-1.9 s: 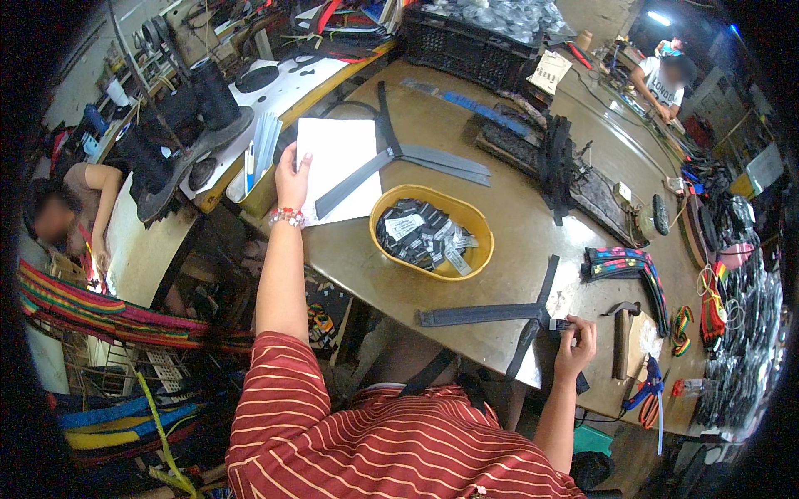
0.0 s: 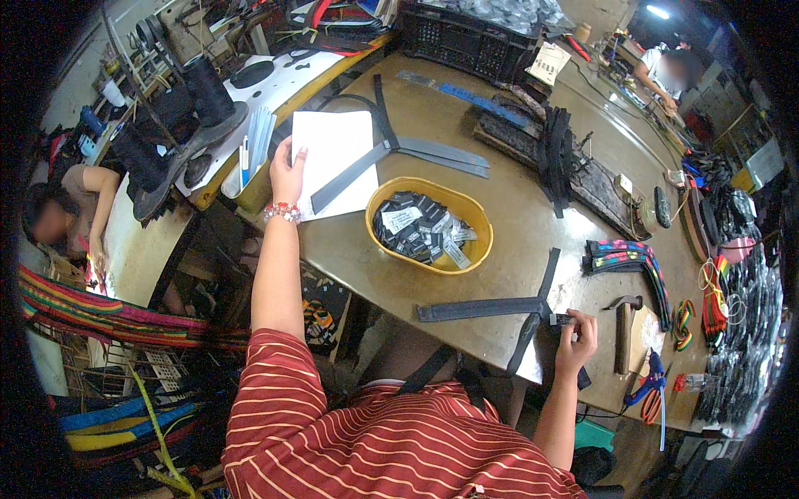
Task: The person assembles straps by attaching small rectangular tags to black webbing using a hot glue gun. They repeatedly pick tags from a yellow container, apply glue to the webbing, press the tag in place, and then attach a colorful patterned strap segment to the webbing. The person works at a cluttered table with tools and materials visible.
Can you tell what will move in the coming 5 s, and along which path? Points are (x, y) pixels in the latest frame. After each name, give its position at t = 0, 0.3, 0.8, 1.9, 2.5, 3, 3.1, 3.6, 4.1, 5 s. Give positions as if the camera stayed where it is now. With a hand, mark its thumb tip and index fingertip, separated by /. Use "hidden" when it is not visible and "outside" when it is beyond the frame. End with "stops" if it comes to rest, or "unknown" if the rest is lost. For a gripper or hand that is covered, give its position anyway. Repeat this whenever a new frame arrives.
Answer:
small white printed tag: (563, 319) (563, 319) (562, 319) (558, 362) (561, 354) (530, 309) (521, 297) (531, 283) stops
blue hot glue gun: (652, 377) (652, 377) (652, 377) (652, 377) (652, 377) (652, 377) (648, 377) (593, 329) (578, 329) (654, 374)
right hand: (571, 325)/(570, 314) (572, 324)/(570, 314) (572, 324)/(572, 315) (555, 355)/(563, 348) (557, 358)/(557, 346) (635, 379)/(637, 387) (636, 377)/(641, 384) (581, 339)/(598, 333) (560, 341)/(574, 333) (648, 364)/(652, 369)

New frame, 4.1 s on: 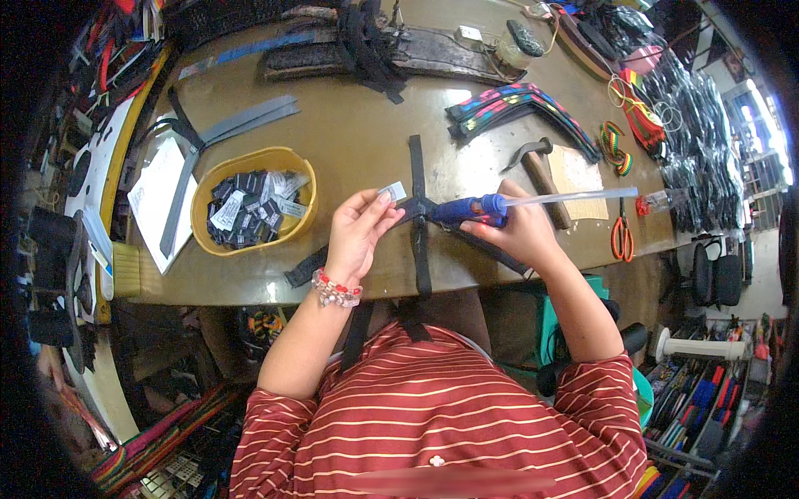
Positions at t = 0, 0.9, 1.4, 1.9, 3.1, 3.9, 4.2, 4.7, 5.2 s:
Y-shaped patterned strap with black backing: (418, 207) (418, 207) (418, 207) (418, 207) (424, 204) (421, 231) (419, 232) (364, 68) (195, 140)
small white printed tag: (393, 192) (392, 195) (448, 234) (410, 203) hidden (408, 231) (408, 231) hidden hidden
blue hot glue gun: (478, 210) (605, 212) stops
wooden-handled hammer: (541, 178) (541, 178) (541, 178) (541, 178) (541, 178) (510, 241) (467, 240) (547, 187) (543, 180)
left hand: (381, 199)/(386, 195) (379, 200)/(383, 197) (435, 239)/(438, 238) (401, 208)/(391, 210) (400, 230)/(408, 218) (435, 311)/(438, 252) (429, 303)/(437, 249) (360, 91)/(356, 107) (210, 64)/(223, 60)
right hand: (466, 232)/(482, 213) (594, 204)/(602, 206) (439, 247)/(442, 243) (432, 213)/(429, 201) (425, 194)/(429, 186) (486, 246)/(495, 209) (456, 264)/(455, 221) (543, 199)/(550, 170) (540, 202)/(546, 172)

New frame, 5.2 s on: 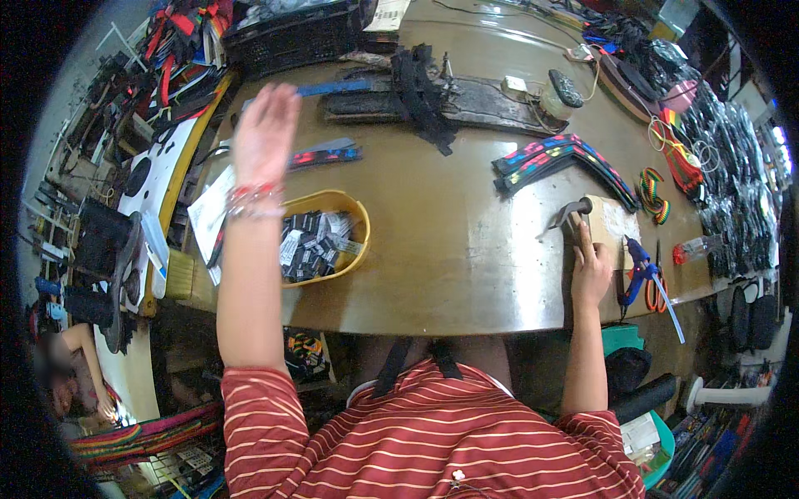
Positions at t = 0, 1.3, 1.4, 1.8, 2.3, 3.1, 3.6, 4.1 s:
blue hot glue gun: (640, 266) (640, 266) (640, 266) (640, 266) (653, 240) (515, 217) (645, 262) (650, 265)
left hand: (274, 105)/(286, 101) (477, 141)/(473, 144) (474, 130)/(470, 124) (473, 264)/(470, 217) (472, 264)/(470, 217) (481, 266)/(470, 203) (473, 266)/(466, 204) (471, 272)/(466, 209)
right hand: (579, 252)/(585, 223) (481, 354)/(477, 342) (477, 339)/(474, 326) (477, 338)/(482, 329) (645, 247)/(656, 250) (503, 237)/(529, 226) (633, 269)/(645, 280) (577, 144)/(581, 141)

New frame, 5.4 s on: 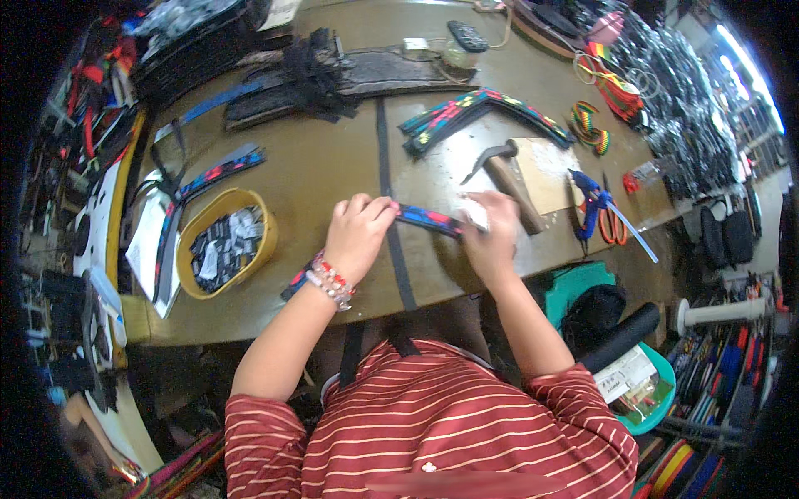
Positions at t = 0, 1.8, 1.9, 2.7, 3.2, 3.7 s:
left hand: (382, 222)/(394, 207) (376, 214)/(373, 189) (377, 214)/(374, 189) (230, 226)/(221, 223) (204, 213)/(200, 217) (218, 213)/(218, 217)
right hand: (472, 215)/(481, 202) (578, 184)/(585, 188) (575, 191)/(586, 194) (531, 215)/(528, 200) (529, 213)/(527, 202) (518, 209)/(516, 201)

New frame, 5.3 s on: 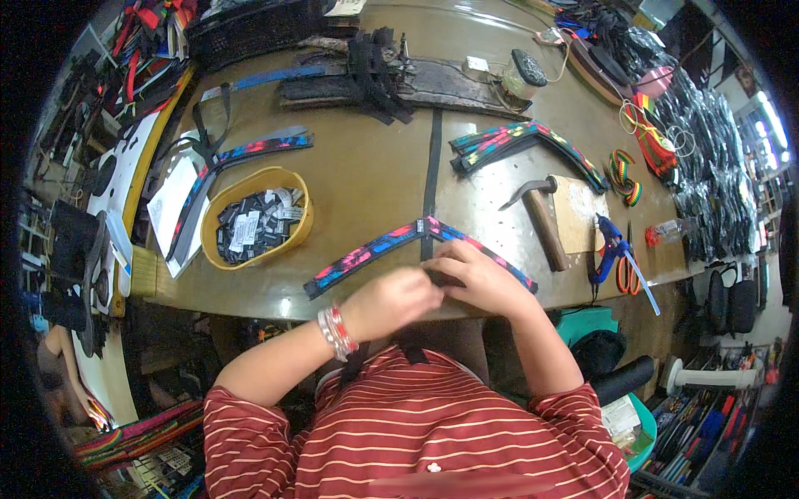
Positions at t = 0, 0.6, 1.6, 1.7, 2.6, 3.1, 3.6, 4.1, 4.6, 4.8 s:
black webbing strip: (429, 212) (434, 204) (478, 242) (478, 242) (484, 231) (392, 221) (410, 213) (405, 234) stops
V-shaped blue and pink patterned strap: (427, 226) (430, 229) (451, 278) (451, 278) (454, 286) (396, 257) (410, 232) stops
left hand: (434, 318)/(438, 302) (398, 247)/(420, 233) (416, 287)/(444, 275) (421, 284)/(439, 269) (468, 280)/(479, 261) (391, 278)/(402, 275) (403, 218)/(401, 207) (395, 238)/(402, 232) (373, 283)/(372, 267) (260, 211)/(245, 209)
right hand: (449, 279)/(440, 258) (429, 208)/(441, 212) (547, 225)/(553, 197) (541, 236)/(548, 203) (545, 232)/(551, 207) (506, 215)/(518, 196) (431, 232)/(426, 225) (422, 242)/(417, 222) (428, 241)/(422, 219) (427, 243)/(427, 224)

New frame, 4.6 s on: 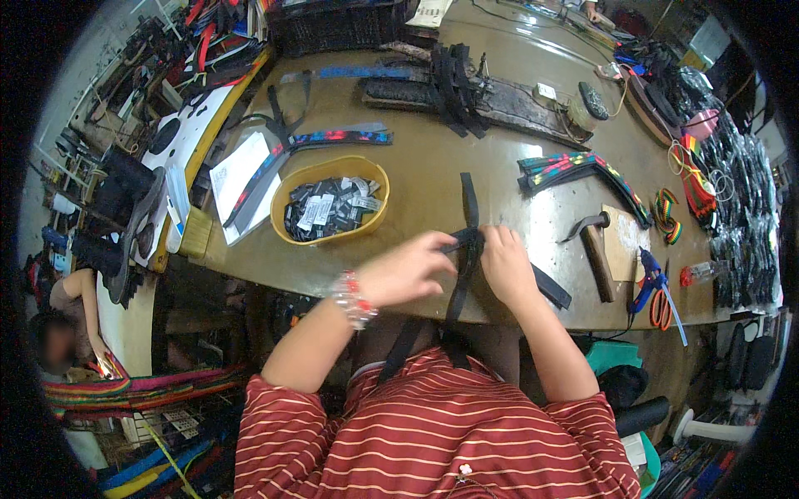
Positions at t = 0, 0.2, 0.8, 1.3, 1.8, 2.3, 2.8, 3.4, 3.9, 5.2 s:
blue hot glue gun: (650, 276) (650, 276) (650, 276) (650, 276) (650, 276) (650, 276) (625, 224) (523, 228) (649, 271) (649, 273)
small white printed tag: hidden hidden (455, 226) (502, 268) (501, 277) (465, 244) (464, 239) (458, 233) (454, 234) (485, 244)
left hand: (433, 281)/(435, 266) (332, 196)/(317, 192) (452, 230)/(445, 217) (498, 271)/(501, 245) (492, 284)/(498, 268) (460, 243)/(462, 241) (454, 235)/(456, 234) (446, 228)/(450, 227) (445, 230)/(448, 230) (458, 252)/(470, 240)
right hand: (488, 250)/(485, 229) (487, 252)/(489, 234) (490, 274)/(488, 260) (509, 278)/(511, 263) (507, 285)/(507, 271) (616, 279)/(624, 286) (610, 242)/(623, 239) (509, 250)/(529, 238) (637, 274)/(643, 285) (491, 246)/(490, 232)

